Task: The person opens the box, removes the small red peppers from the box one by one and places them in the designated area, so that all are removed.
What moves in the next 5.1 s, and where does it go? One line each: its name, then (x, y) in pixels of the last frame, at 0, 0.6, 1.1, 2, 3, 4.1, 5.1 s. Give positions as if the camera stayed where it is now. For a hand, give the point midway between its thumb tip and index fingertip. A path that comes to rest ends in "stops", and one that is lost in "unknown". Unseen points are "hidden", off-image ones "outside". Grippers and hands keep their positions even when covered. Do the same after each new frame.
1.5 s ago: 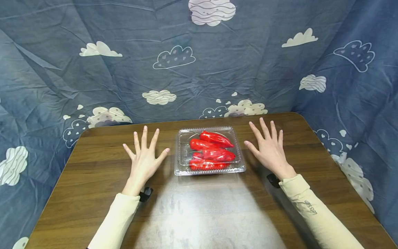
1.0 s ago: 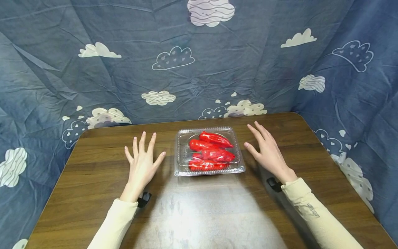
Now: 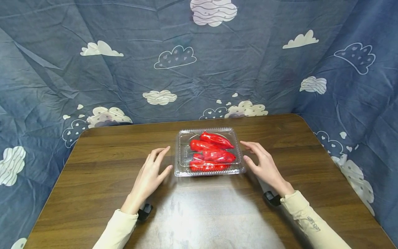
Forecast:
left hand: (177, 156) (181, 162) (183, 164) (183, 167) (183, 165) (184, 172) (185, 173)
right hand: (248, 149) (247, 157) (247, 159) (247, 161) (245, 163) (243, 166) (243, 169)

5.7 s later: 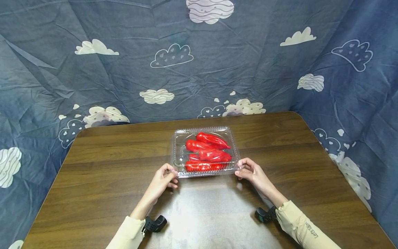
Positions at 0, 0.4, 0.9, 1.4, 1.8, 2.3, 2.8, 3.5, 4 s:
clear plastic clamshell box: (205, 152) (204, 153) (204, 154) (204, 154) (203, 154) (201, 155) (195, 160) (193, 162) (189, 163)
left hand: (182, 173) (182, 174) (179, 167) (175, 156) (179, 149) (179, 153) (173, 161) (170, 168) (166, 170)
right hand: (242, 169) (242, 169) (243, 166) (244, 150) (243, 138) (240, 134) (235, 131) (227, 127) (222, 128)

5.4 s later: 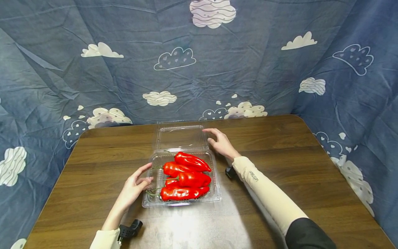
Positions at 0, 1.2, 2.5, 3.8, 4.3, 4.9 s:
small red pepper: (193, 162) (193, 162) (192, 163) (194, 162) (197, 157) (205, 153)
right hand: (212, 135) (205, 142) (194, 162) (197, 160) (200, 154) (209, 147)

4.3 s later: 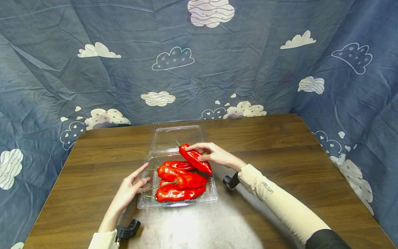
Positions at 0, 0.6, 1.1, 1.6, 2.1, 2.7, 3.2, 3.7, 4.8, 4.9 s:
small red pepper: (197, 158) (204, 154) (213, 153) (217, 154) (217, 157) stops
right hand: (199, 154) (208, 147) (217, 147) (221, 148) (222, 151) (222, 153) (223, 151) (225, 145) (202, 163) (201, 165)

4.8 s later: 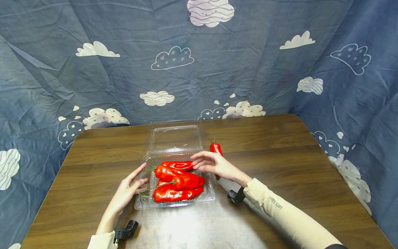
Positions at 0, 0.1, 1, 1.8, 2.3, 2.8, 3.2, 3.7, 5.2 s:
small red pepper: (188, 181) (188, 181) (189, 181) (189, 176) (189, 173) (192, 169) (196, 164) (205, 160) (229, 155)
right hand: (201, 163) (200, 165) (194, 176) (190, 170) (192, 168) (194, 164) (199, 160) (208, 155) (232, 149)

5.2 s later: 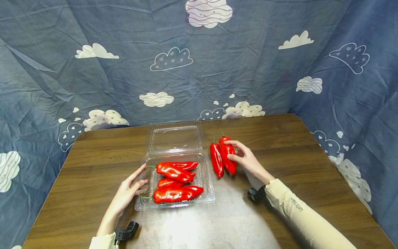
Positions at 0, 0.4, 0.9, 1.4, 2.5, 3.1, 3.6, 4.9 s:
right hand: (231, 149) (233, 149) (234, 152) (231, 153) (230, 147) (216, 151) (200, 157) (180, 172)

